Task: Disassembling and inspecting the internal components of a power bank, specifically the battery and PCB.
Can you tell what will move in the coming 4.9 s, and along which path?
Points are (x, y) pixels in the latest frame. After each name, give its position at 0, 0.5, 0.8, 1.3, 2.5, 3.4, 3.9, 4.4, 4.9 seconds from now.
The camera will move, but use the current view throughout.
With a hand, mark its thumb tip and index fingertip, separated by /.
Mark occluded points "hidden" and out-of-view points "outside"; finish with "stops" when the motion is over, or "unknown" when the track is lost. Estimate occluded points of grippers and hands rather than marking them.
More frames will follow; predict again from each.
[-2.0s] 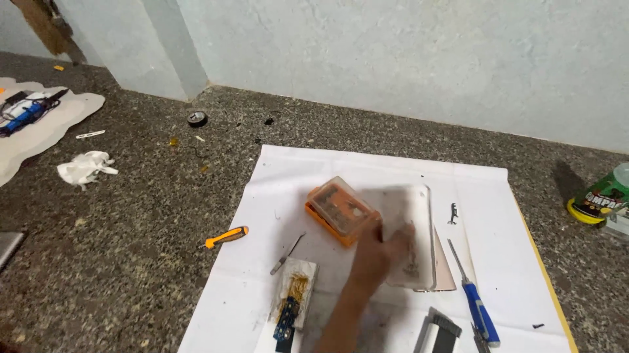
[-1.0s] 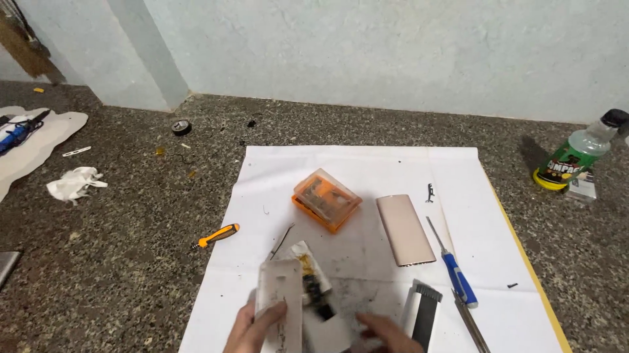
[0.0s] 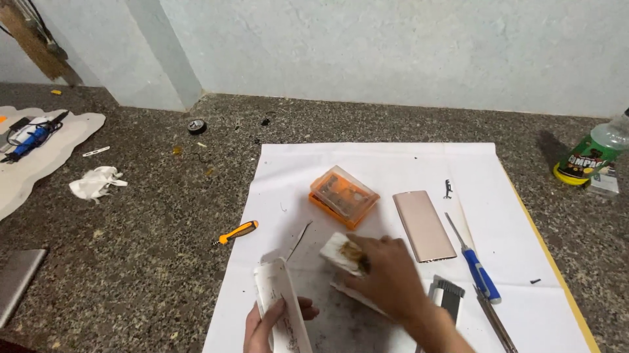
white power bank shell with black pad: (362, 295) (366, 275) (383, 284) (383, 284) (383, 284) (368, 297) (369, 295) (361, 305) (361, 305)
silver battery with yellow tape: (348, 255) (356, 289) (352, 291) (354, 294) (352, 289) (387, 259) (387, 259) (384, 262) (368, 287)
small blue circuit board: (366, 265) (375, 286) (381, 299) (431, 237) stops
right hand: (336, 279)/(346, 234) (356, 312)/(360, 274) (368, 296)/(368, 276) (439, 290)/(459, 254) (356, 334)/(358, 269) (367, 318)/(373, 287) (359, 317)/(379, 279) (378, 284)/(389, 258) (361, 307)/(379, 273)

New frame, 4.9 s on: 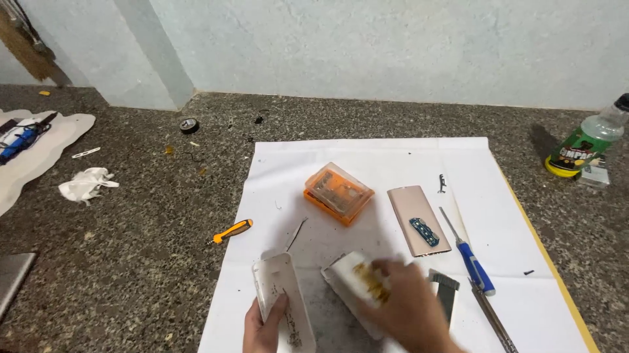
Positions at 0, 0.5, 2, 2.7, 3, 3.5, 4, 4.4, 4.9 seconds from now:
white power bank shell with black pad: (354, 297) (354, 297) (354, 297) (354, 297) (354, 297) (354, 297) (354, 297) (341, 291) (341, 296)
silver battery with yellow tape: (362, 281) (353, 289) (376, 265) (371, 276) (360, 286) (376, 280) (362, 285) stops
right hand: (355, 301)/(372, 267) (358, 293)/(356, 288) (378, 296)/(384, 266) (398, 278)/(390, 263) (364, 313)/(367, 278) (374, 303)/(384, 283) (352, 311)/(372, 270) (354, 313)/(371, 266) (355, 315)/(377, 275)

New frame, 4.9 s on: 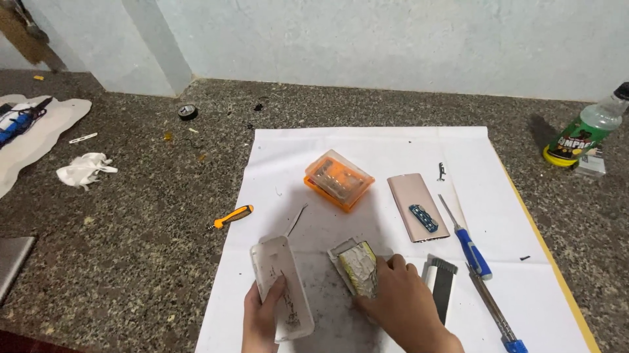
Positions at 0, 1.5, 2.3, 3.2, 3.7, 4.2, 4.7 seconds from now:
white power bank cover with scribbles: (282, 288) (329, 321) (281, 301) (283, 298) (280, 294) (351, 277) (358, 249)
white power bank shell with black pad: (351, 268) (348, 274) (349, 308) (349, 305) (373, 312) (384, 270) (382, 207)
silver battery with yellow tape: (362, 271) (349, 272) (358, 310) (355, 305) (361, 302) (354, 271) (367, 236)
left hand: (282, 276)/(286, 269) (331, 325)/(330, 300) (278, 290)/(276, 303) (279, 289)/(278, 284) (279, 284)/(283, 264) (334, 248)/(373, 258) (360, 209)/(394, 222)
right hand: (355, 300)/(377, 262) (357, 316)/(364, 262) (382, 315)/(378, 299) (358, 338)/(354, 287) (352, 335)/(373, 285) (387, 309)/(381, 271) (421, 323)/(416, 283)

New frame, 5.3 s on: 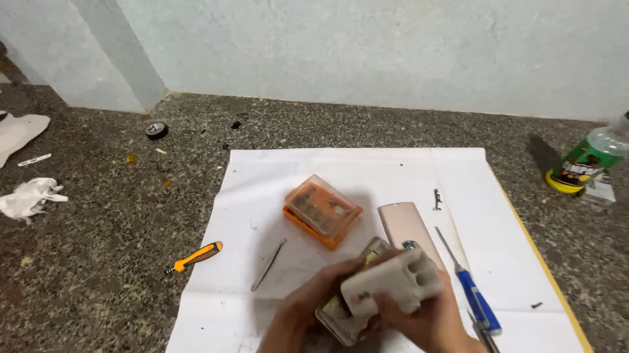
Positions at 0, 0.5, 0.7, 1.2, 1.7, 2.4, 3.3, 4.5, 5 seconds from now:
white power bank cover with scribbles: (342, 312) (329, 273) (330, 277) (326, 281) (328, 271) (331, 258) stops
white power bank shell with black pad: (362, 275) (348, 250) (345, 256) (340, 260) (340, 257) (348, 251) stops
silver battery with yellow tape: (356, 284) (348, 255) (342, 264) (336, 273) (338, 259) (345, 254) stops
white cleaning brush with dark bristles: (391, 283) (394, 282) (399, 268) (390, 274) (391, 267) (409, 262) (403, 259) (398, 268) (394, 281)
left hand: (364, 257)/(378, 285) (348, 244)/(363, 263) (344, 240)/(362, 260) (340, 235)/(367, 249) (333, 222)/(357, 231) (346, 240)/(354, 240) (343, 237)/(348, 241) (347, 248)/(351, 239) (348, 248)/(352, 239)
right hand: (378, 293)/(382, 260) (384, 285)/(386, 258) (388, 270)/(395, 243) (374, 277)/(377, 247) (378, 278)/(380, 245) (394, 266)/(398, 241) (387, 264)/(389, 239) (388, 289)/(380, 252) (373, 295)/(371, 256)

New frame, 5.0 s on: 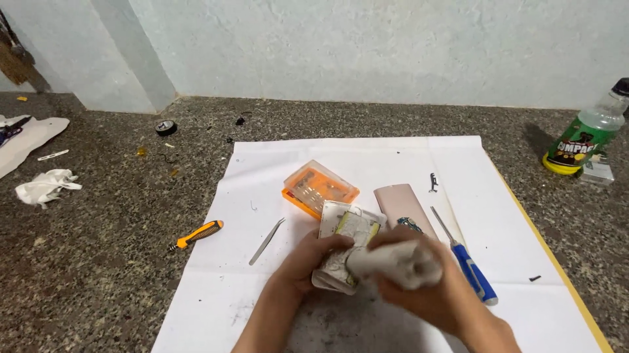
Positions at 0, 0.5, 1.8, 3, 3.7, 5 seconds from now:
white power bank cover with scribbles: (335, 247) (336, 244) (313, 241) (319, 244) stops
white power bank shell with black pad: (352, 243) (350, 240) (330, 226) (335, 234) stops
silver battery with yellow tape: (351, 245) (348, 244) (334, 231) (338, 238) stops
white cleaning brush with dark bristles: (395, 263) (401, 252) (402, 260) (394, 266) (404, 255) (413, 252)
left hand: (352, 240)/(356, 234) (354, 238)/(357, 224) (338, 222)/(323, 223) (345, 232)/(331, 228) (342, 231)/(327, 229) (341, 228)/(321, 227)
right hand: (375, 283)/(373, 244) (382, 263)/(381, 240) (386, 272)/(378, 246) (377, 282)/(367, 258) (384, 272)/(379, 249) (392, 270)/(388, 245)

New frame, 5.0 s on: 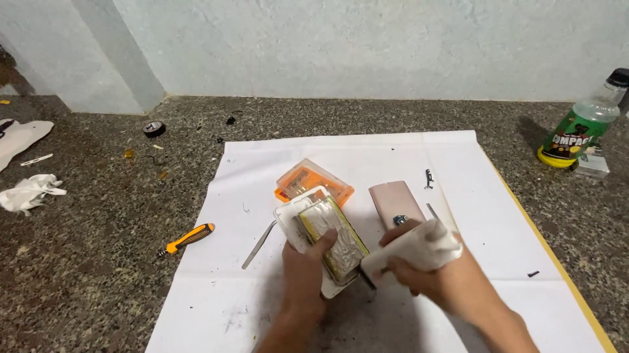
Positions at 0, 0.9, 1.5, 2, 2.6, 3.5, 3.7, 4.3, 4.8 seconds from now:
white power bank cover with scribbles: (314, 247) (322, 250) (326, 257) (320, 255) (324, 255) (328, 256) (321, 253) (329, 250) (333, 238)
white power bank shell with black pad: (329, 235) (330, 230) (339, 229) (339, 230) (334, 226) (339, 225) (341, 225) (346, 224) (355, 231)
silver battery with yellow tape: (333, 240) (335, 234) (347, 231) (345, 233) (344, 223) (350, 220) (353, 221) (360, 218) (369, 227)
white cleaning brush with dark bristles: (411, 252) (418, 243) (433, 232) (428, 239) (428, 235) (402, 252) (382, 271) (429, 232) (462, 217)
left hand: (337, 229)/(316, 228) (335, 230)/(353, 217) (334, 224)/(342, 222) (331, 226)/(333, 226) (332, 229)/(338, 225) (339, 233)/(340, 222) (333, 230)/(347, 224) (347, 236)/(339, 215) (357, 245)/(339, 243)
right hand: (390, 270)/(385, 245) (398, 250)/(396, 236) (411, 231)/(409, 219) (404, 238)/(403, 224) (402, 237)/(403, 218) (373, 262)/(381, 231) (356, 275)/(352, 252) (412, 226)/(410, 212) (447, 207)/(444, 199)

